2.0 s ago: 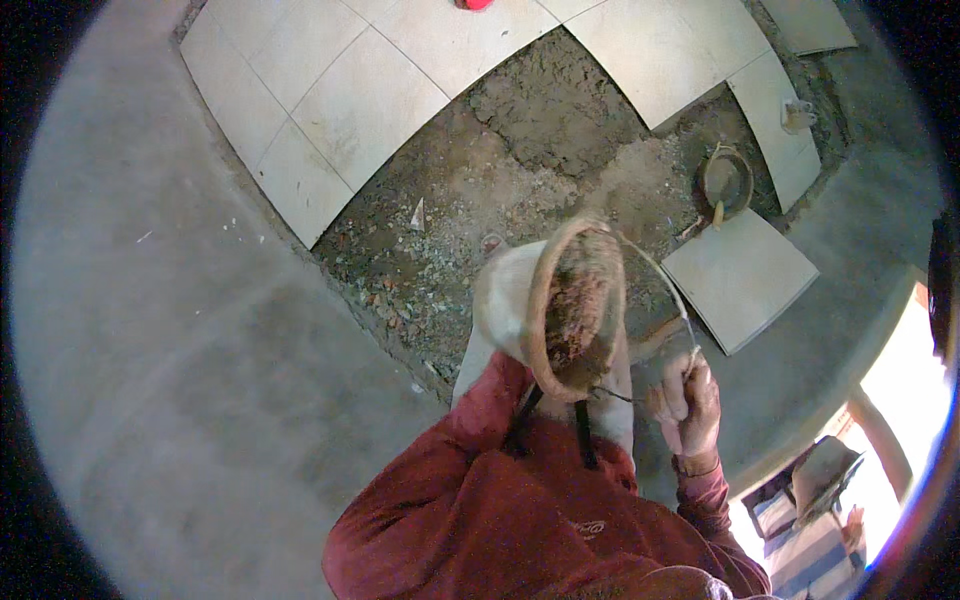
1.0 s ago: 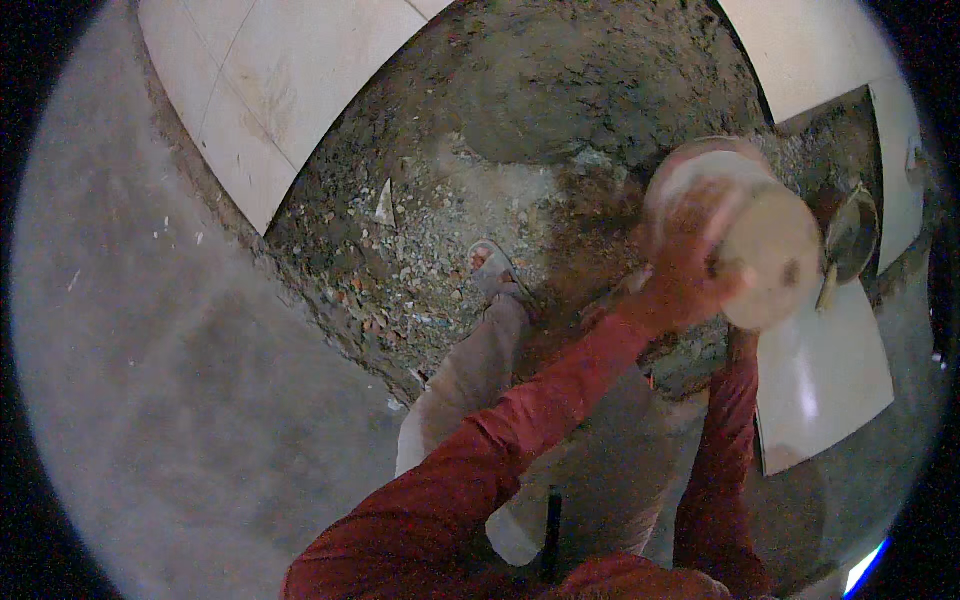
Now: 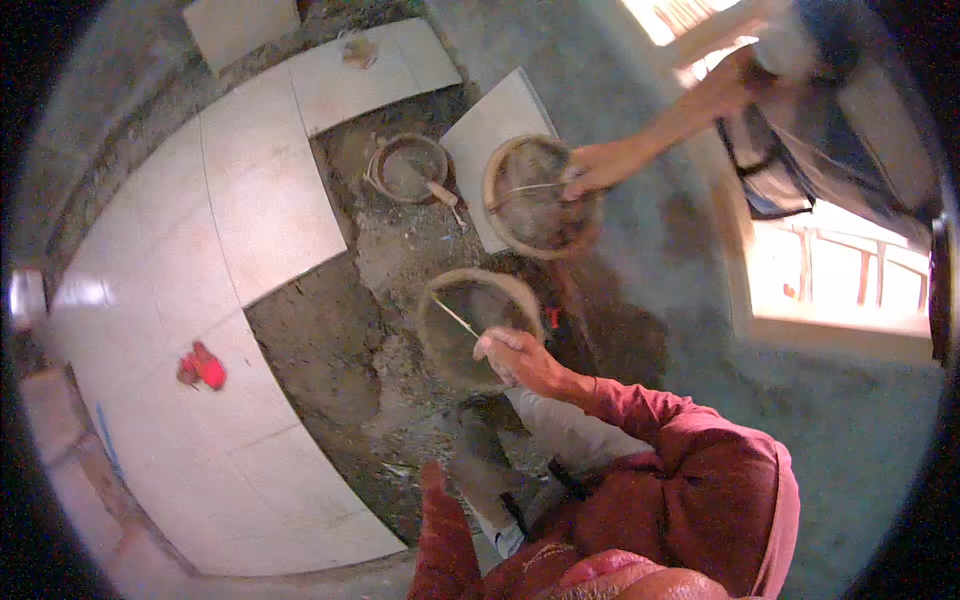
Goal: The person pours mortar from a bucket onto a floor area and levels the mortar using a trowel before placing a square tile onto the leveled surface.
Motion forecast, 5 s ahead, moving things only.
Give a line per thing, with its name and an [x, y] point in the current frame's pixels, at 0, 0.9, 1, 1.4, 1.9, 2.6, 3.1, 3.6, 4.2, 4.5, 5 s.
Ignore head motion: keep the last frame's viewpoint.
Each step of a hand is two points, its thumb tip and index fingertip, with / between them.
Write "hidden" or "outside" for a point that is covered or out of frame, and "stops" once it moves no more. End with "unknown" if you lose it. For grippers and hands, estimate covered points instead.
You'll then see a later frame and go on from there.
white mortar bucket with wire handle: [478, 330] [623, 282] [636, 280] [648, 297] hidden hidden hidden hidden hidden hidden hidden
white mortar bucket with wire handle: [540, 196] [540, 196] [540, 196] [540, 196] [540, 196] [540, 196] [443, 298] [407, 474] [401, 429] [412, 542] [385, 514]
left hand: [431, 462]/[435, 464] [415, 495]/[419, 488] [436, 505]/[436, 500] [456, 524]/[448, 519] [475, 490]/[474, 485] [573, 421]/[565, 426] [513, 417]/[519, 407] [419, 508]/[415, 492] [389, 479]/[383, 474] [422, 560]/[415, 550] [432, 536]/[432, 531]
right hand: [487, 338]/[482, 353] [704, 239]/[692, 244] [715, 239]/[701, 241] [724, 232]/[712, 235] [625, 197]/[608, 168] [480, 263]/[472, 253] [444, 327]/[455, 322] [404, 441]/[401, 428] [393, 394]/[394, 381] [395, 505]/[392, 499] [404, 495]/[406, 487]

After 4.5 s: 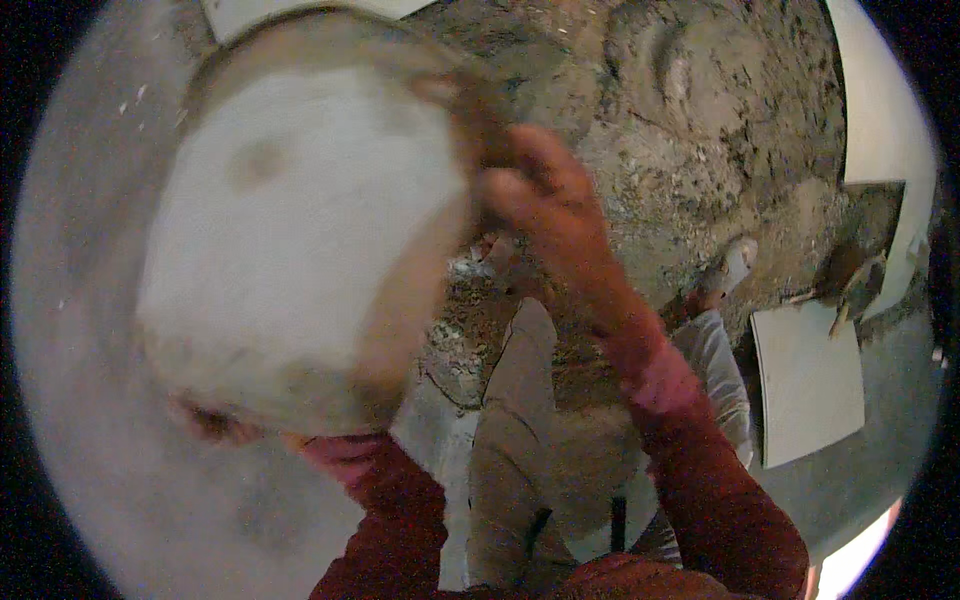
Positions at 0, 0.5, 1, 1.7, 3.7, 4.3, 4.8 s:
white mortar bucket with wire handle: [312, 225] [365, 144] [830, 345] [755, 584] hidden hidden hidden
trowel with wooden handle: [843, 310] [843, 310] [843, 310] [843, 310] [830, 286] [852, 209] [694, 131]
left hand: [251, 269]/[272, 214] [306, 194]/[314, 183] [525, 315]/[527, 318] [660, 274]/[645, 247] [690, 194]/[693, 184] [747, 193]/[748, 188] [735, 200]/[735, 193]
right hand: [489, 182]/[482, 150] [461, 163]/[475, 158] [791, 413]/[788, 391] outside [806, 301]/[819, 297] [842, 241]/[850, 235] [719, 140]/[723, 125]

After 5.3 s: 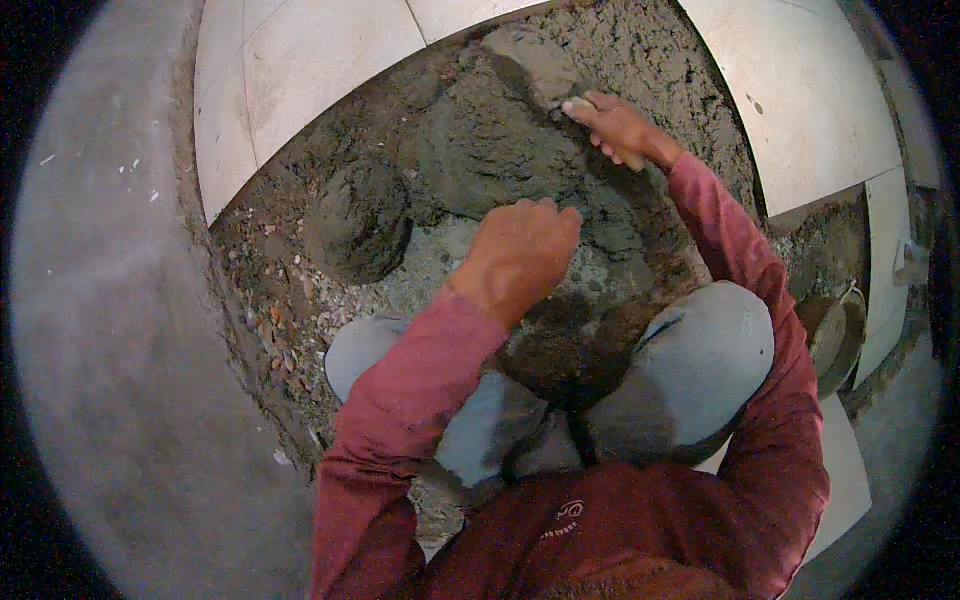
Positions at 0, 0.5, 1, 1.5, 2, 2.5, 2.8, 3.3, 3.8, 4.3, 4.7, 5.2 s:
trowel with wooden handle: [552, 87] [536, 121] [616, 59] [686, 105] [515, 197] [719, 151] [727, 69] [728, 176] [483, 122] [374, 300] [408, 251] [456, 125]
left hand: [566, 241]/[558, 228] [533, 252]/[522, 235] [543, 264]/[531, 243] [543, 259]/[536, 234] [424, 249]/[413, 218] [398, 265]/[393, 239] [503, 199]/[494, 160] outside [102, 268]/[121, 217] [140, 203]/[162, 181] [98, 237]/[118, 197] [146, 132]/[176, 114]
right hand: [570, 106]/[583, 119] [567, 132]/[575, 109] [630, 83]/[624, 95] [695, 131]/[679, 141] [527, 212]/[537, 210] [740, 205]/[732, 192] [762, 93]/[768, 80] [747, 243]/[744, 216] [528, 198]/[526, 142] [391, 325]/[398, 309] [411, 278]/[419, 261] [443, 146]/[444, 155]

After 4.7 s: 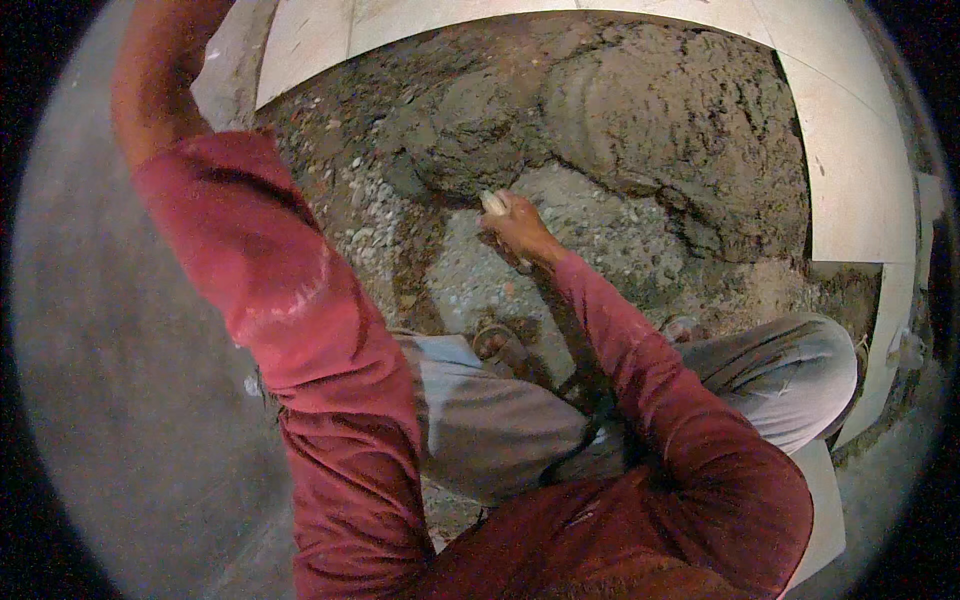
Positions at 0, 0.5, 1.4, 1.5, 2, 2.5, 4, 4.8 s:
trowel with wooden handle: [483, 192] [580, 84] [666, 115] [564, 114] [663, 156] hidden [731, 194] [805, 235]
left hand: outside outside outside outside outside outside [585, 240]/[582, 207] [561, 235]/[560, 205]
right hand: [482, 218]/[492, 205] [578, 92]/[573, 102] [652, 132]/[644, 147] [561, 130]/[561, 149] [638, 171]/[639, 182] [805, 91]/[810, 80] [720, 241]/[734, 239] [788, 274]/[796, 269]

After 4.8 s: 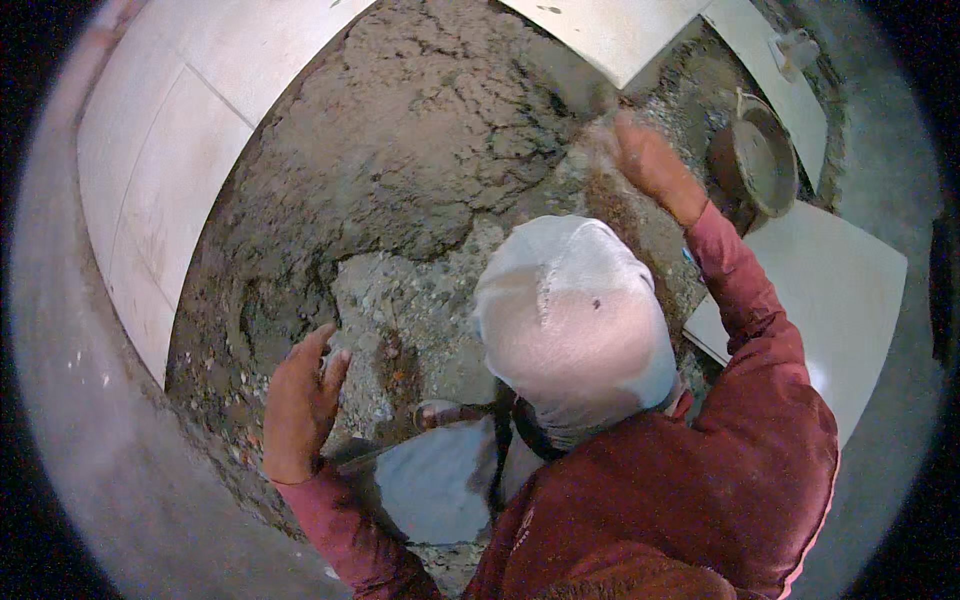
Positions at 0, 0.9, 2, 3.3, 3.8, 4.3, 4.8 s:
trowel with wooden handle: [582, 87] [633, 98] [375, 128] [293, 299] [275, 266] [314, 316] [340, 149]
left hand: [342, 355]/[328, 331] [346, 369]/[327, 339] [222, 408]/[212, 403] [242, 464]/[224, 452] [247, 457]/[228, 443] [246, 396]/[229, 382] [243, 405]/[231, 394]
right hand: [599, 138]/[606, 122] [649, 124]/[659, 119] [430, 146]/[431, 123] [305, 303]/[312, 280] [294, 281]/[311, 280] [340, 313]/[356, 305] [361, 152]/[372, 159]

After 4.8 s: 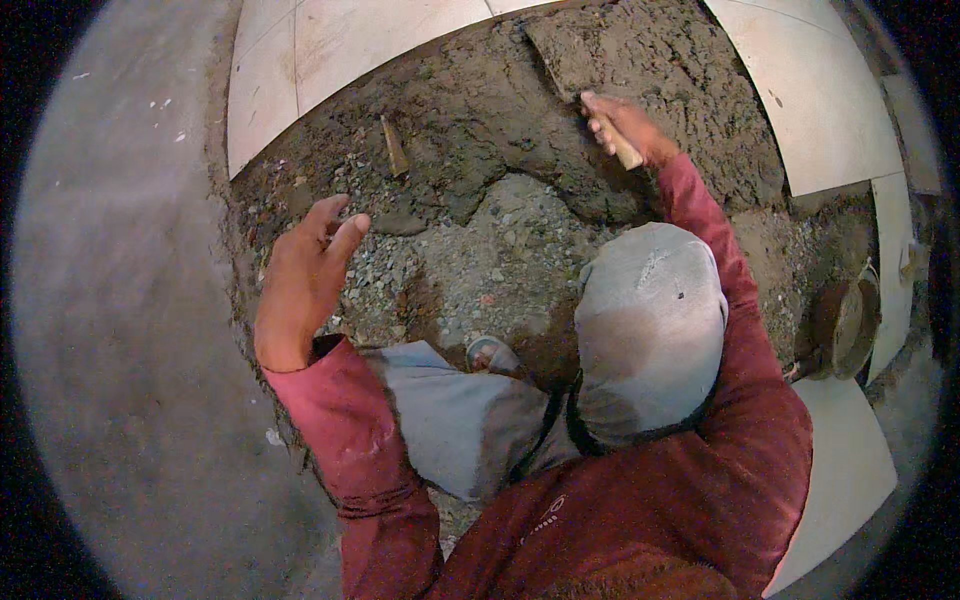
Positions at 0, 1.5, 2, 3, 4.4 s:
trowel with wooden handle: [570, 82] [653, 38] [720, 45] [677, 31] [461, 99]
left hand: [361, 220]/[344, 206] [492, 254]/[487, 219] [483, 253]/[476, 212] [460, 270]/[447, 229] [446, 256]/[436, 249]
right hand: [588, 98]/[589, 110] [706, 80]/[695, 63] [742, 64]/[744, 67] [694, 28]/[686, 38] [495, 103]/[485, 86]

